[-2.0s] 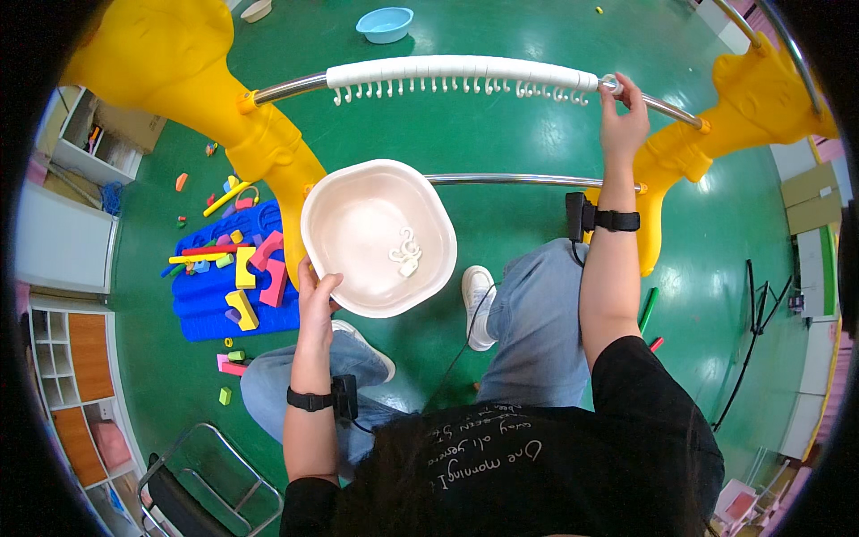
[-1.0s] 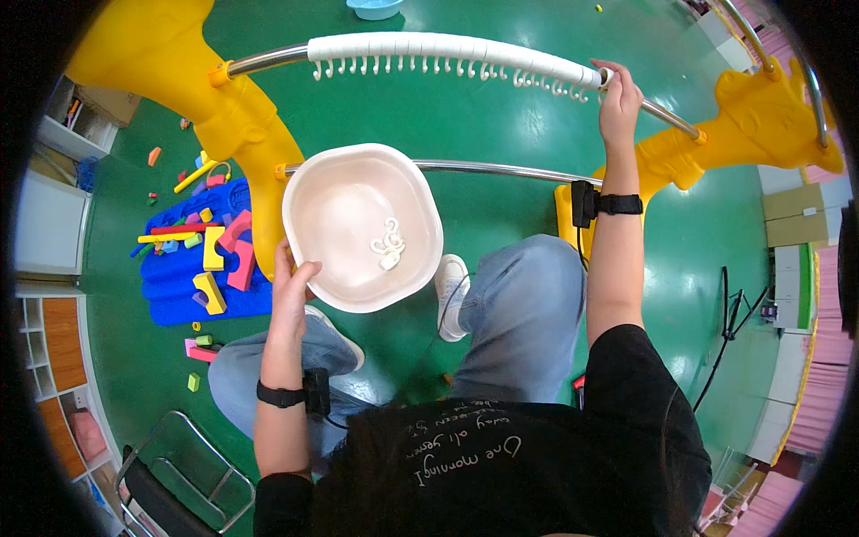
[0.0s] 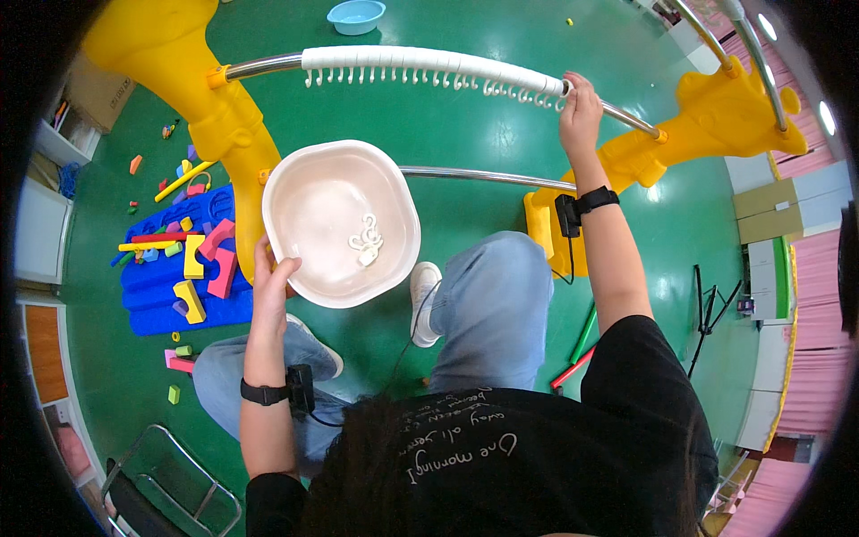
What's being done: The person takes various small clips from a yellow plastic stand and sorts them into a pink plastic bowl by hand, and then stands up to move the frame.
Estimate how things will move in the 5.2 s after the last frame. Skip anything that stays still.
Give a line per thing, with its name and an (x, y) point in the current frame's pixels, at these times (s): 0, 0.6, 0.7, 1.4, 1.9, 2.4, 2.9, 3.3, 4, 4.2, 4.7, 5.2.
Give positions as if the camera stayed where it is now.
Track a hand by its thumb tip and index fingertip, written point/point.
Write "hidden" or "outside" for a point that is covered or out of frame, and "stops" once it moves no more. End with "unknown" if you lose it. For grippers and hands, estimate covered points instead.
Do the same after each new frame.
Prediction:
pale pink plastic bowl: (341, 223) (328, 220) (324, 218) (335, 222) (346, 227) (347, 235) (347, 236) (351, 238) (360, 241) (361, 240) (361, 240) (350, 229)
white plastic hook clip: (368, 227) (368, 227) (368, 227) (372, 233) (366, 220) (514, 93) (577, 97) (572, 93) (564, 91) (560, 89) (553, 87) (574, 94)
left hand: (294, 259)/(276, 232) (286, 260)/(264, 229) (284, 260)/(261, 230) (298, 261)/(275, 227) (304, 265)/(284, 233) (301, 276)/(279, 240) (301, 275)/(279, 241) (306, 276)/(283, 240) (312, 278)/(291, 241) (314, 277)/(292, 240) (315, 275)/(293, 240) (304, 264)/(281, 231)
right hand: (573, 90)/(568, 79) (570, 85)/(571, 73) (545, 75)/(547, 61) (381, 238)/(368, 228) (363, 228)/(374, 210) (510, 95)/(522, 100) (574, 93)/(582, 93) (574, 83)/(580, 85) (568, 77)/(571, 90) (562, 75)/(568, 91) (554, 76)/(565, 85) (512, 77)/(521, 64)

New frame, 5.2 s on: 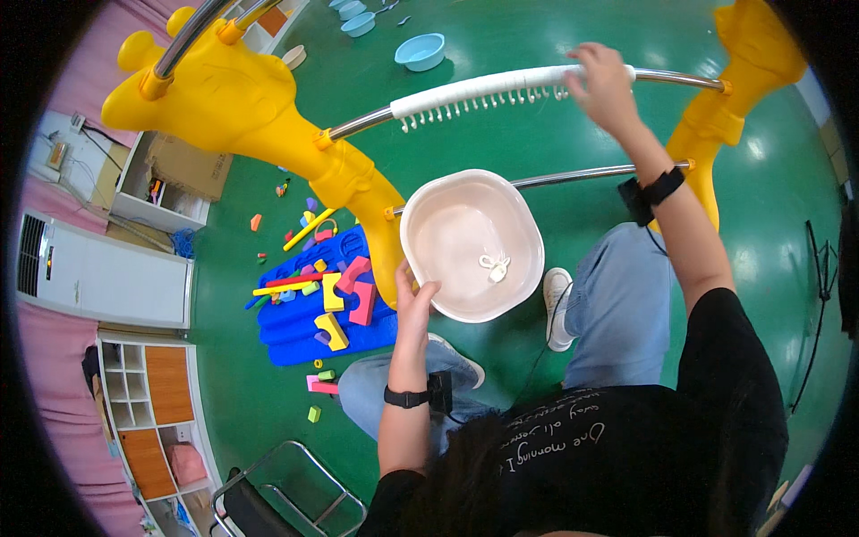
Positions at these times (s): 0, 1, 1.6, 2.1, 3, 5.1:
pale pink plastic bowl: (472, 246) (438, 233) (444, 238) (448, 240) (438, 234) (456, 238)
white plastic hook clip: (498, 273) (469, 265) (472, 269) (473, 273) (475, 245) (639, 70)
left hand: (436, 282)/(412, 257) (407, 275)/(383, 254) (413, 275)/(390, 254) (415, 276)/(393, 254) (407, 275)/(384, 255) (417, 276)/(395, 255)
right hand: (569, 77)/(571, 62) (468, 259)/(469, 254) (483, 275)/(470, 260) (487, 280)/(471, 268) (490, 251)/(483, 239) (637, 54)/(631, 64)

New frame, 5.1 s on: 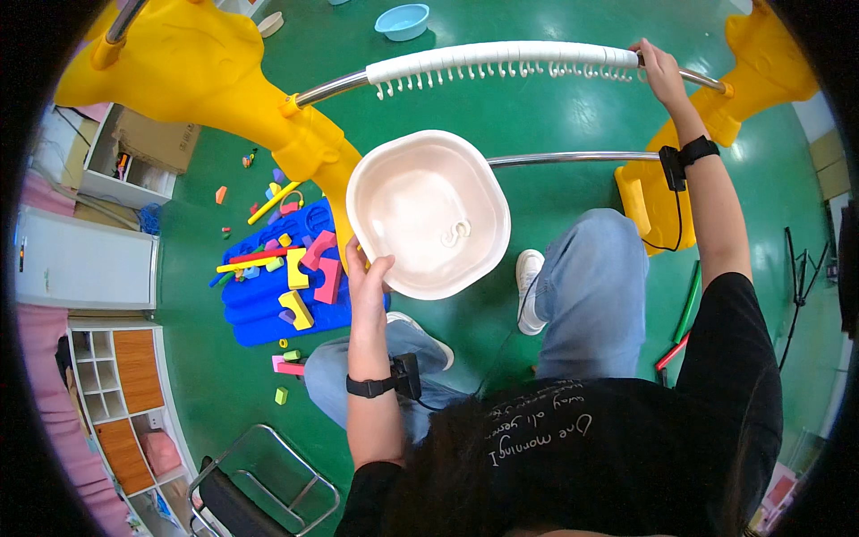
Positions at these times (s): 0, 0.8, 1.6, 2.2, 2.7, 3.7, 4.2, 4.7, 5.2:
pale pink plastic bowl: (428, 215) (432, 219) (417, 224) (421, 230) (401, 235) (390, 237) (419, 233) (410, 229) (410, 235)
white plastic hook clip: (456, 234) (456, 234) (456, 234) (456, 234) (456, 234) (533, 105) (650, 57) (648, 56) (637, 51)
left hand: (384, 256)/(360, 232) (392, 258)/(367, 234) (386, 259)/(359, 232) (396, 256)/(370, 227) (388, 256)/(361, 227) (379, 255)/(355, 229) (395, 255)/(370, 225) (394, 255)/(368, 225) (401, 256)/(377, 227)
right hand: (641, 42)/(632, 50) (623, 49)/(634, 44) (640, 69)/(633, 51) (636, 67)/(626, 48) (473, 196)/(449, 184) (546, 105)/(545, 102) (648, 47)/(652, 60) (645, 45)/(652, 60) (638, 34)/(637, 46)

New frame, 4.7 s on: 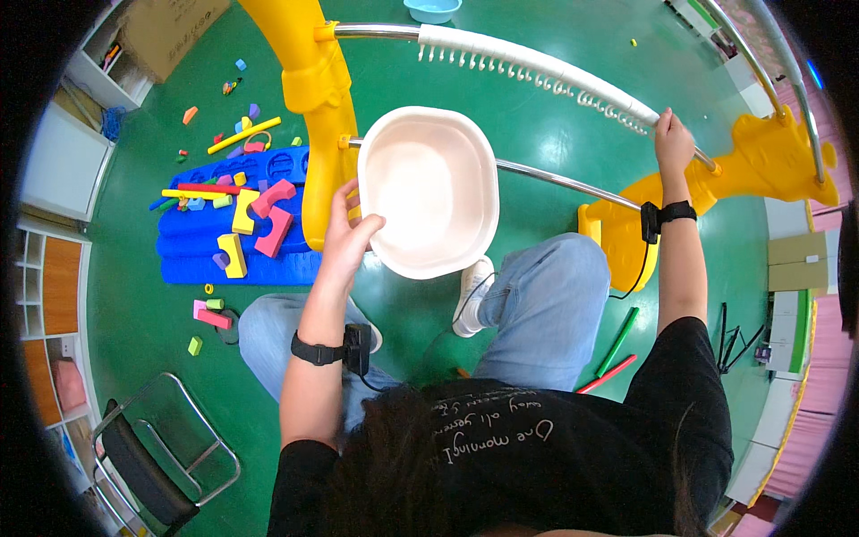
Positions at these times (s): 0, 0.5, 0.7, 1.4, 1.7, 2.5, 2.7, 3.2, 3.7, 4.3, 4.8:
pale pink plastic bowl: (428, 192) (430, 197) (433, 204) (434, 208) (435, 218) (416, 277) (419, 284) (415, 301) (417, 294) stops
left hand: (380, 218)/(357, 182) (388, 221)/(366, 186) (392, 224)/(370, 190) (392, 227)/(369, 190) (397, 231)/(377, 198) (383, 287)/(381, 284) (384, 288)/(380, 283) (379, 307)/(377, 307) (405, 286)/(401, 289) (367, 191)/(366, 186) (272, 40)/(202, 35)
right hand: (664, 111)/(663, 125) (662, 100)/(655, 109) (658, 101)/(656, 100) (643, 105)/(659, 99) (642, 104)/(655, 97) (642, 105)/(653, 108) (643, 107)/(655, 113) (639, 102)/(649, 104) (643, 111)/(652, 112) stops

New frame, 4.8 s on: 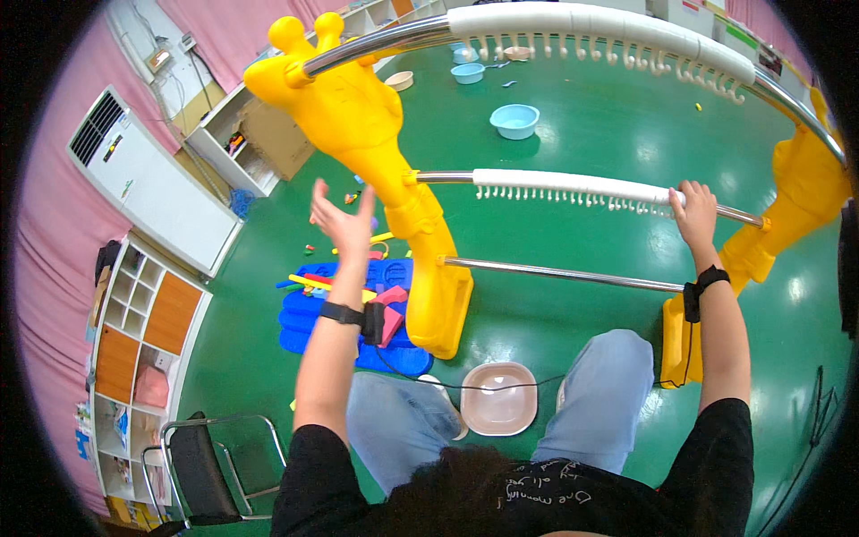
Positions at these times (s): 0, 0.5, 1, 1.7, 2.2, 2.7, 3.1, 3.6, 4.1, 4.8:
yellow giraffe rack with metal rails: (596, 185) (596, 185) (596, 185) (596, 185) (596, 185) (613, 202) (618, 194) (623, 174) (622, 167) (665, 141)
left hand: (370, 190)/(321, 182) (345, 139)/(315, 139) (357, 169)/(332, 166) (299, 147)/(281, 144) (343, 123)/(306, 147) (372, 136)/(368, 139) (361, 122)/(367, 135) (387, 78)/(395, 88) (411, 67)/(413, 73) (524, 37)/(528, 46)
right hand: (673, 192)/(683, 193) (671, 196)/(676, 190) (663, 215)/(672, 202) (790, 240)/(786, 240) unknown

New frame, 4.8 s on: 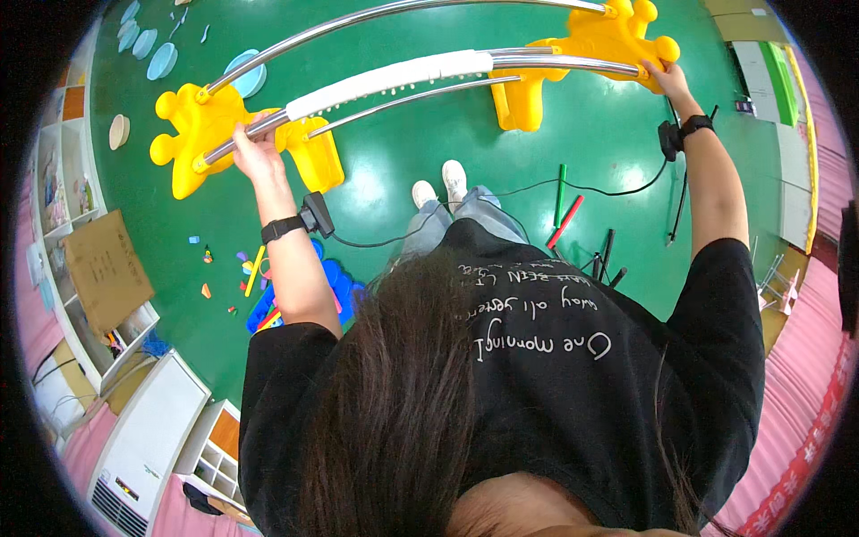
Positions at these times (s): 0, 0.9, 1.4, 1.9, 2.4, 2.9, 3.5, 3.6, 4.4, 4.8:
yellow giraffe rack with metal rails: (409, 71) (390, 74) (377, 77) (392, 69) (394, 66) (382, 70) (389, 71) (388, 71) (382, 74) (374, 75)
left hand: (238, 126)/(244, 121) (229, 128)/(236, 124) (219, 136)/(227, 132) (223, 120)/(238, 113) (222, 118)/(239, 110) (218, 123)/(235, 114) (219, 125)/(233, 120) (219, 125)/(232, 121) (214, 130)/(226, 125) (209, 131)/(222, 126)
right hand: (640, 57)/(644, 54) (510, 228)/(515, 224) (497, 243)/(515, 230) (538, 225)/(509, 242) (505, 222)/(507, 226) (511, 213)/(515, 219) (540, 158)/(539, 154) (540, 153)/(538, 149) (531, 255)/(527, 250) (493, 275)/(487, 285)

